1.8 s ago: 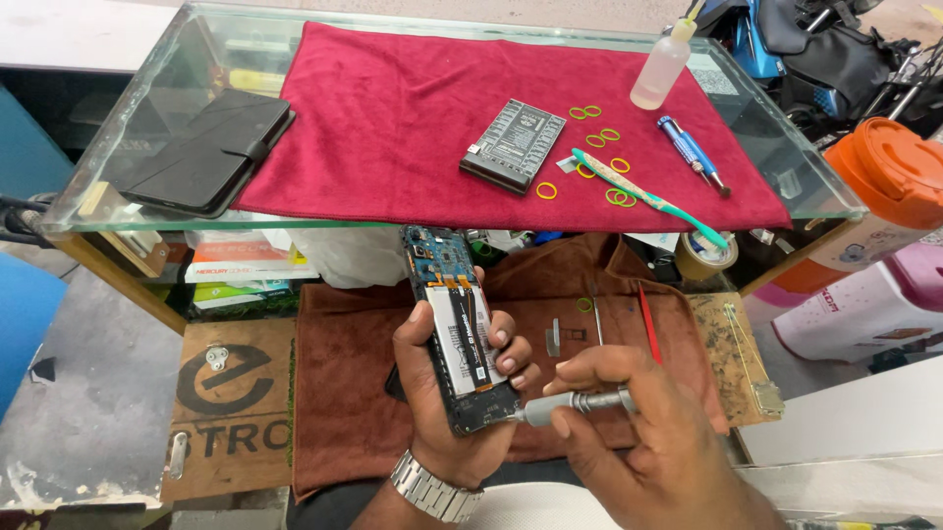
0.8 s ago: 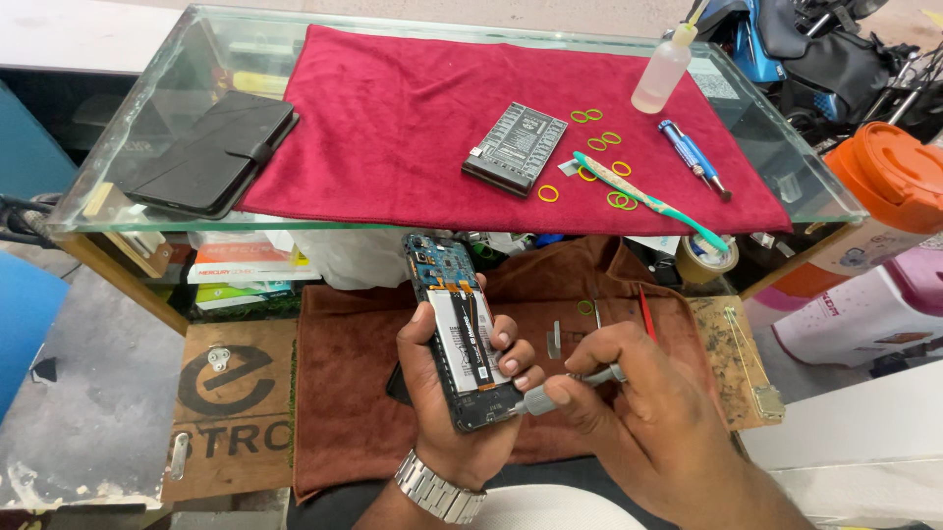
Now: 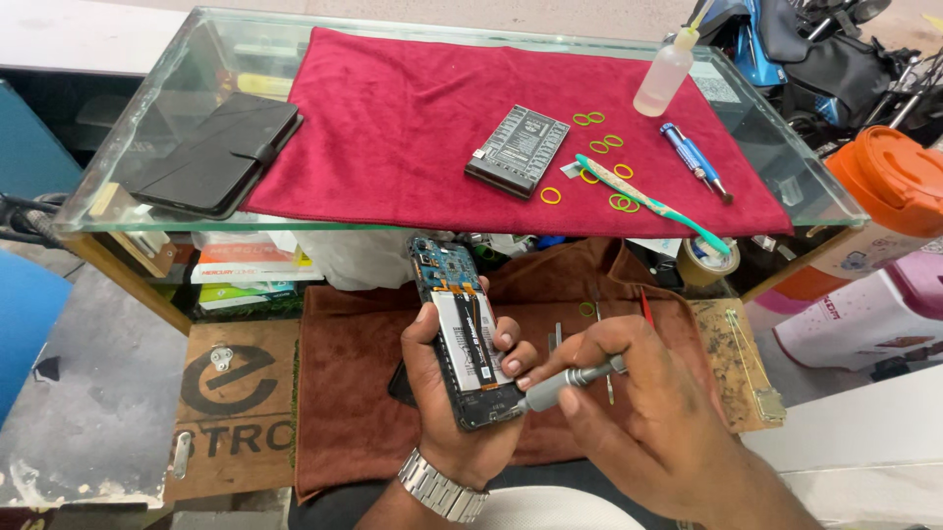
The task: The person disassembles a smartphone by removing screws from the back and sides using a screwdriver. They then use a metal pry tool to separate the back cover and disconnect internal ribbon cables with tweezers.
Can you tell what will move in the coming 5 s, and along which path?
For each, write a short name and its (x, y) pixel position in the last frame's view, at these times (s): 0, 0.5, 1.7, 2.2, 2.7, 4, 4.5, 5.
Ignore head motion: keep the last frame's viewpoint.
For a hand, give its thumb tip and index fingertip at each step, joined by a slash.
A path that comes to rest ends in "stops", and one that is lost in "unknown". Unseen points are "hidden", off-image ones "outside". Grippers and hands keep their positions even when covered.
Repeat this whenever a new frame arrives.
opened smartphone with exposed battery: (466, 333) (465, 332) (262, 299) (251, 287) (261, 286) (468, 349) (468, 344) (476, 347)
silver precision screwdriver: (566, 384) (567, 380) (466, 308) hidden hidden (569, 439) (576, 475) (574, 440)
small black plastic bottom board cover: (489, 406) (489, 404) (342, 372) (324, 357) (331, 349) (472, 446) (486, 437) (500, 434)
left hand: (426, 305)/(486, 282) (422, 306)/(483, 283) (198, 301)/(283, 238) (188, 288)/(264, 230) (207, 283)/(275, 229) (419, 318)/(500, 289) (423, 316)/(495, 286) (443, 319)/(498, 306)
right hand: (571, 396)/(580, 346) (573, 389)/(589, 345) (450, 317)/(451, 310) (483, 263)/(478, 237) (486, 261)/(465, 234) (526, 468)/(655, 373) (568, 511)/(565, 483) (571, 449)/(603, 406)

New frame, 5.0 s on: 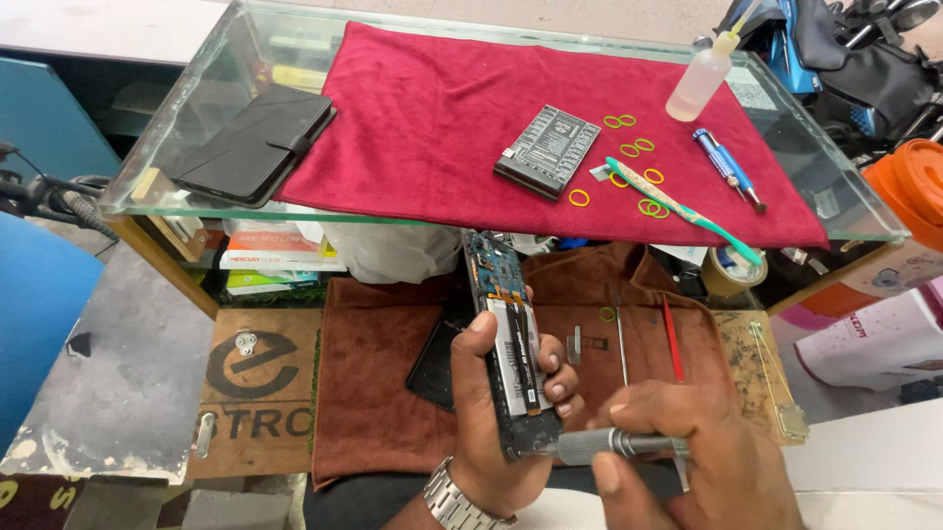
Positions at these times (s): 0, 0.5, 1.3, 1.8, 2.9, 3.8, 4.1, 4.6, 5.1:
opened smartphone with exposed battery: (510, 346) (516, 347) (503, 342) (502, 342) (431, 300) (359, 287) (385, 289) (503, 321) (506, 331)
silver precision screwdriver: (610, 445) (609, 450) (612, 445) (614, 433) (507, 410) (504, 390) (509, 355) (531, 361) (560, 370)
small black plastic bottom board cover: (532, 434) (535, 435) (527, 427) (524, 427) (461, 387) (414, 362) (438, 364) (520, 418) (551, 430)
left hand: (479, 317)/(533, 306) (483, 317)/(535, 301) (469, 312)/(525, 291) (468, 313)/(523, 291) (400, 283)/(448, 262) (313, 281)/(381, 243) (326, 275)/(407, 252) (445, 298)/(541, 267) (414, 313)/(538, 270)
right hand: (607, 454)/(640, 412) (602, 491)/(639, 461) (627, 449)/(666, 447) (588, 456)/(658, 379) (481, 427)/(483, 396) (500, 401)/(500, 393) (495, 364)/(487, 353) (555, 369)/(562, 339) (570, 484)/(594, 404)

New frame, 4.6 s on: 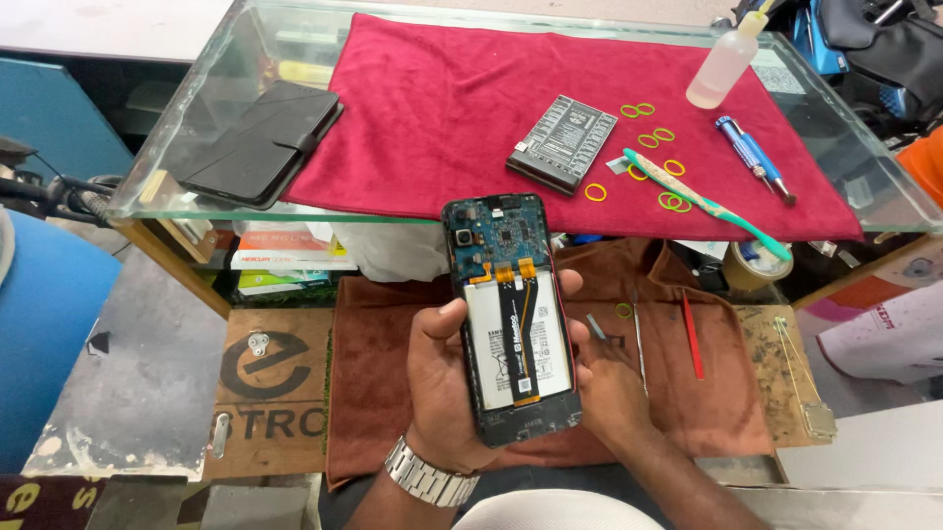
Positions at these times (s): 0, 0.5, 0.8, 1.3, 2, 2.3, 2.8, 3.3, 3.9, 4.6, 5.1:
opened smartphone with exposed battery: (511, 321) (514, 332) (526, 364) (511, 362) (505, 360) (526, 361) (527, 356) (512, 332) (477, 322) (511, 308) (498, 319)
silver precision screwdriver: (540, 356) (570, 363) (593, 370) stops
flat metal pry tool: (597, 328) (597, 328) (597, 328) (597, 328) (597, 328) (597, 328) (597, 328) (597, 328) (593, 332) (614, 358) (593, 419)
small black plastic bottom board cover: (530, 421) (562, 435) (584, 471) (561, 476) (573, 452) (578, 438) (571, 431) (568, 419) (526, 376) (547, 414) (555, 433)
left hand: (451, 297)/(551, 264) (418, 316)/(547, 267) (419, 359)/(554, 279) (439, 345)/(549, 278) (481, 413)/(568, 300) (521, 414)/(581, 297) (523, 407)/(579, 305) (474, 342)/(543, 263) (415, 290)/(486, 278) (505, 311)/(501, 267) (524, 342)/(489, 276)
right hand: (568, 364)/(574, 333) (583, 486)/(608, 403) (561, 495)/(617, 454) (586, 494)/(625, 473) (560, 474)/(608, 429) (548, 456)/(590, 394) (548, 448)/(589, 396) (567, 441)/(603, 384) (608, 341)/(613, 332) (640, 379)/(624, 359) (617, 448)/(615, 414)

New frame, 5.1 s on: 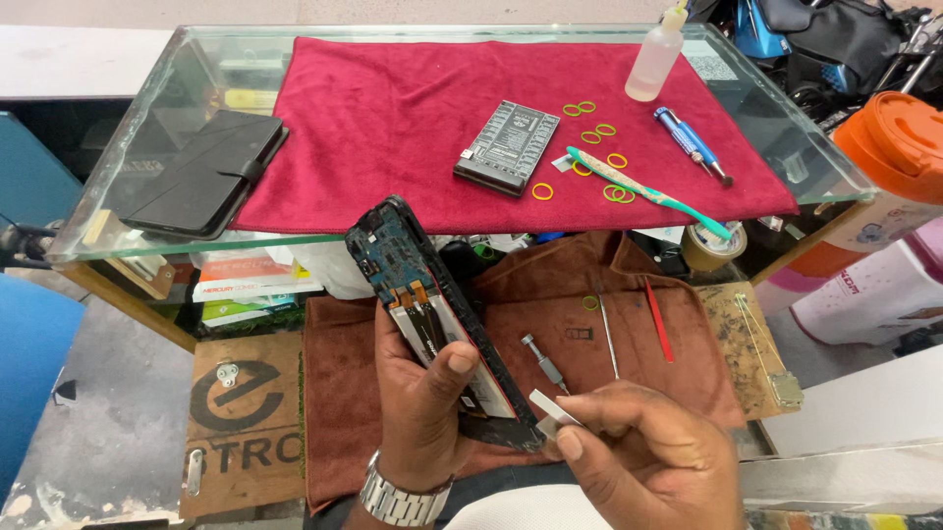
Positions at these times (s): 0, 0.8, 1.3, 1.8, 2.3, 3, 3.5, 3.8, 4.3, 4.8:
opened smartphone with exposed battery: (439, 327) (456, 335) (447, 317) (440, 316) (411, 301) (372, 298) (457, 321) (469, 328) (456, 323) (456, 329)
flat metal pry tool: (554, 415) (536, 425) (562, 415) (565, 381) (537, 419) hidden hidden hidden (550, 333) (550, 333)
small black plastic bottom board cover: (501, 433) (499, 442) (491, 414) (501, 390) (490, 426) hidden hidden hidden hidden hidden
left hand: (461, 347)/(432, 285) (492, 357)/(437, 272) (449, 310)/(437, 276) (467, 304)/(417, 279) (405, 299)/(368, 270) (262, 315)/(370, 233) (350, 319)/(472, 260) (360, 321)/(488, 267) (354, 339)/(477, 266) (406, 407)/(460, 280)
right hand: (569, 441)/(566, 408) (556, 437)/(542, 425) (575, 426)/(570, 396) (530, 417)/(549, 367) (524, 454)/(534, 434) (462, 375)/(459, 355) (553, 350)/(552, 320) (569, 343)/(569, 329) (601, 426)/(553, 415) (639, 422)/(531, 391)

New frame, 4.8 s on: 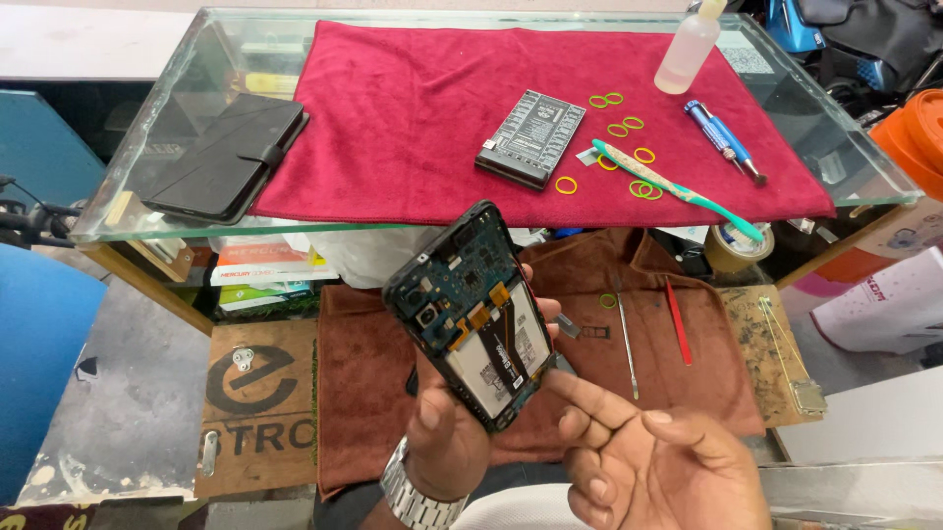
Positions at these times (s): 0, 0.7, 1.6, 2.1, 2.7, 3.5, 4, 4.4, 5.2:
opened smartphone with exposed battery: (474, 319) (524, 342) (569, 366) (573, 365) (561, 362) (559, 362) (569, 365) (567, 365) (552, 355)
left hand: (423, 397)/(478, 269) (402, 312)/(536, 275) (513, 354)/(587, 295) (541, 360)/(592, 302) (487, 341)/(583, 309) (505, 338)/(582, 293) (531, 353)/(586, 297) (525, 353)/(585, 294) (534, 329)/(568, 287)
right hand: (661, 421)/(546, 386) (641, 413)/(646, 386) (577, 341)/(584, 324) (584, 345)/(593, 344) (601, 332)/(605, 328) (596, 328)/(604, 323) (589, 333)/(599, 332) (583, 332)/(589, 325) (614, 329)/(618, 319)

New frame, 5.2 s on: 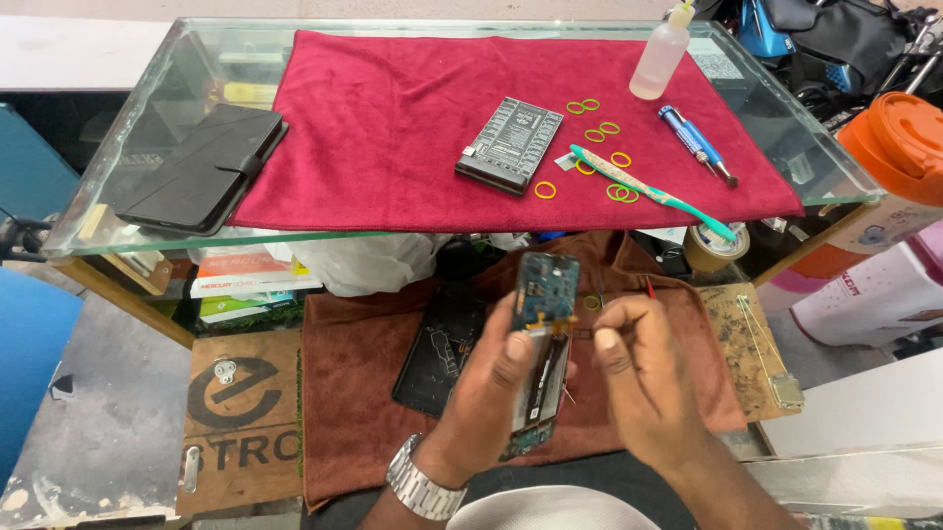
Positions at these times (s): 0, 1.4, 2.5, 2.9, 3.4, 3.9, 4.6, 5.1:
opened smartphone with exposed battery: (539, 358) (529, 365) (547, 385) (549, 387) (551, 388) (550, 387) (547, 381) (540, 376)
red tweezers: (650, 290) (648, 352) (794, 396) (747, 322) (737, 337) (777, 362) (778, 361) (690, 348)
left hand: (521, 332)/(554, 290) (548, 349)/(532, 309) (573, 382)/(556, 327) (575, 384)/(559, 330) (578, 386)/(559, 329) (578, 383)/(560, 328) (573, 372)/(556, 327) (566, 364)/(549, 320)
right hand: (600, 331)/(604, 321) (671, 318)/(658, 321) (697, 380)/(737, 367) (705, 341)/(717, 312) (698, 350)/(710, 325) (705, 371)/(727, 351) (701, 379)/(737, 340) (659, 397)/(658, 371)

